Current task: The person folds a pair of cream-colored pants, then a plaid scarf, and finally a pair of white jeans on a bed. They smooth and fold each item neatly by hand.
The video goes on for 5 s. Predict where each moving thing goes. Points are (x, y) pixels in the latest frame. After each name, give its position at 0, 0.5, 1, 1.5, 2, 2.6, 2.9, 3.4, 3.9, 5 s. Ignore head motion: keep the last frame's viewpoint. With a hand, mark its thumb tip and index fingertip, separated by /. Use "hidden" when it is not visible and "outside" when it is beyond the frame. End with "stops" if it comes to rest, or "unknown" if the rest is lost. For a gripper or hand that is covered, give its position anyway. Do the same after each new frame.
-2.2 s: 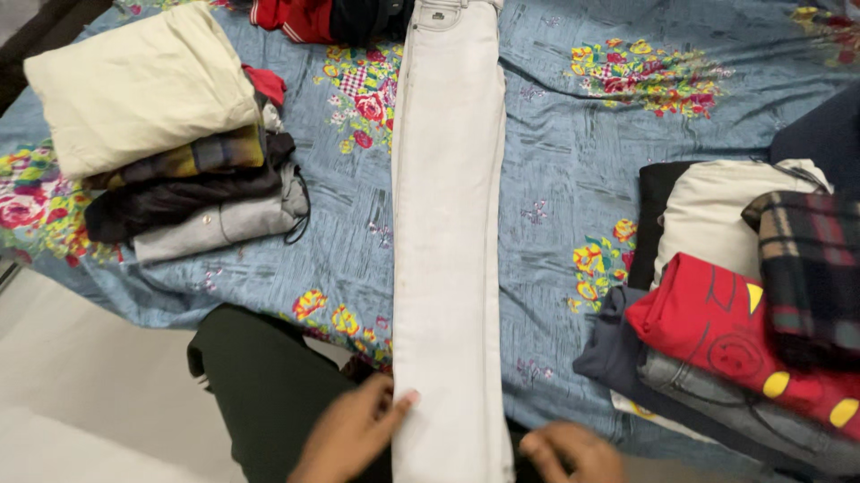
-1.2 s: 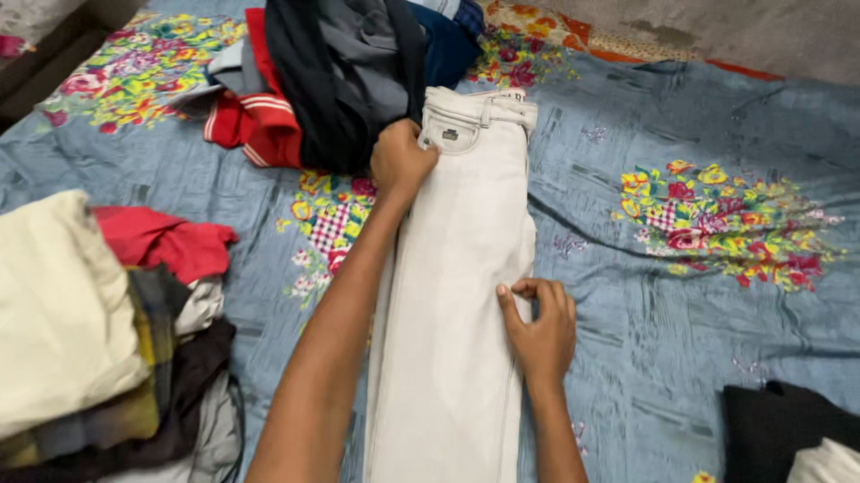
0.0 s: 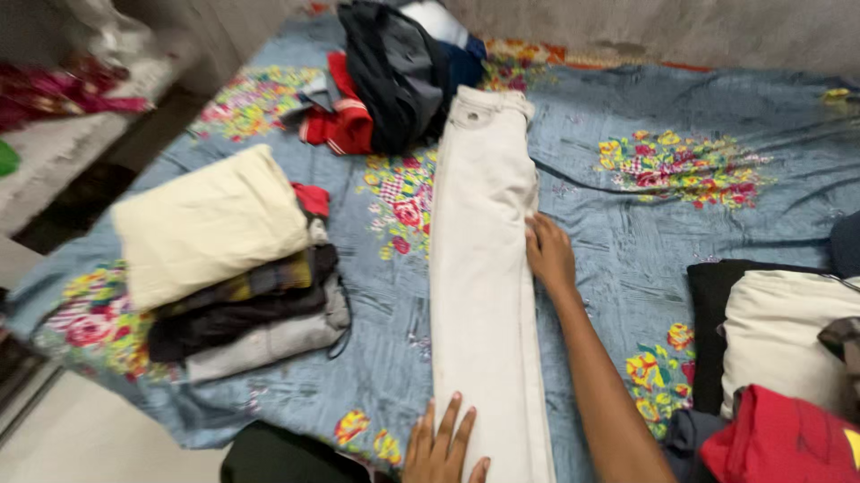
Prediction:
white jeans: (484, 288) (485, 308) (485, 332) (489, 360) (494, 319) (491, 321) (494, 330) (495, 340) (491, 291) (499, 306)
left hand: (484, 457)/(468, 409) outside/(424, 455) outside outside outside outside/(479, 455) outside/(475, 468) outside (468, 368)/(432, 338) (453, 436)/(470, 403)
right hand: (524, 228)/(528, 214) outside outside outside outside outside/(549, 433) outside/(547, 479) outside/(547, 482) (519, 360)/(531, 342) (561, 443)/(553, 408)

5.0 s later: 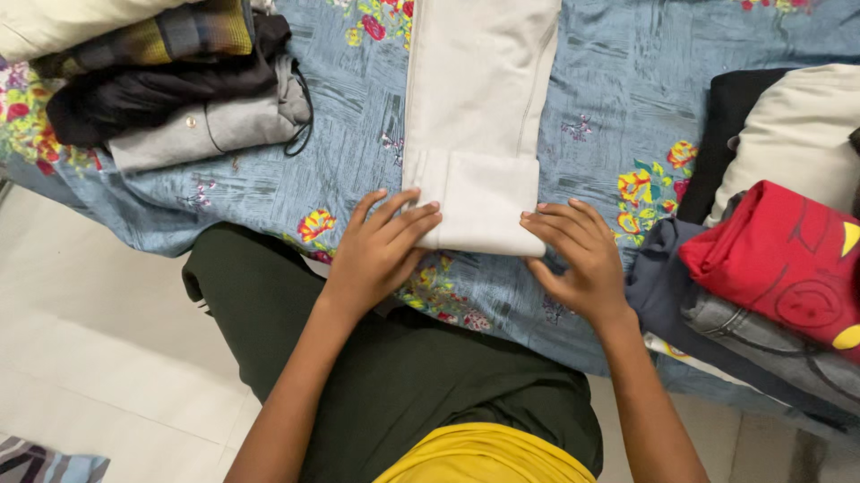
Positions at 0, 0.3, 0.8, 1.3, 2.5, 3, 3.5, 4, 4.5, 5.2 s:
white jeans: (478, 121) (472, 136) (480, 136) (473, 107) (478, 115) (463, 99) (469, 117) (469, 139) (482, 86) (465, 93)
left hand: (419, 251)/(437, 215) (416, 294)/(441, 258) (432, 263)/(430, 228) (435, 174)/(411, 193) (439, 218)/(384, 139) (426, 117)/(387, 126) (419, 137)/(411, 156) (339, 136)/(333, 111) (492, 98)/(481, 33) (482, 93)/(473, 29)
right hand: (530, 261)/(526, 224) (527, 262)/(531, 216) (521, 244)/(529, 228) (511, 171)/(542, 148) (521, 204)/(530, 177) (501, 121)/(517, 143) (563, 220)/(553, 173) (520, 181)/(536, 152) (522, 64)/(583, 2) (490, 77)/(510, 41)

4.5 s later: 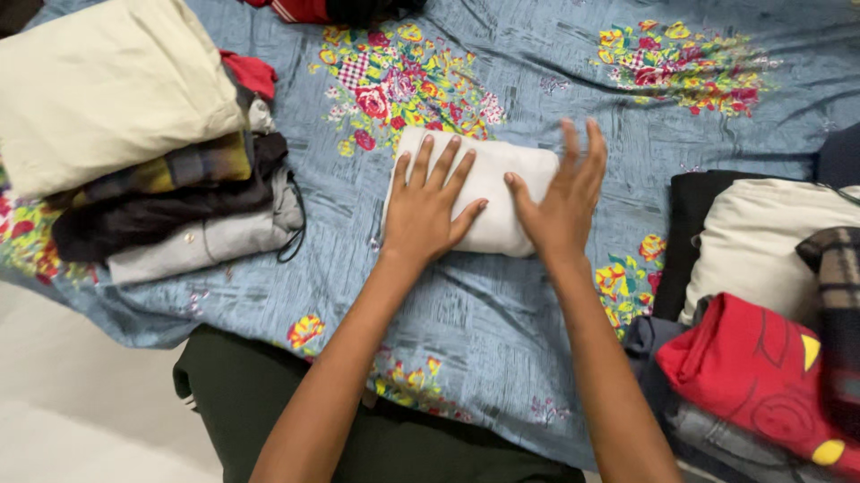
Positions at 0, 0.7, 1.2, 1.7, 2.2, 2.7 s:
white jeans: (473, 192) (457, 194) (471, 192) (458, 214) (453, 237) (401, 298)
left hand: (483, 203)/(472, 148) (474, 197)/(464, 143) (446, 221)/(446, 176) (401, 228)/(387, 186) (359, 223)/(352, 200) (313, 312)/(310, 280)
right hand: (510, 173)/(562, 125) (480, 177)/(498, 144) (514, 197)/(531, 181) (504, 224)/(498, 216) (497, 267)/(490, 249) (469, 311)/(463, 269)

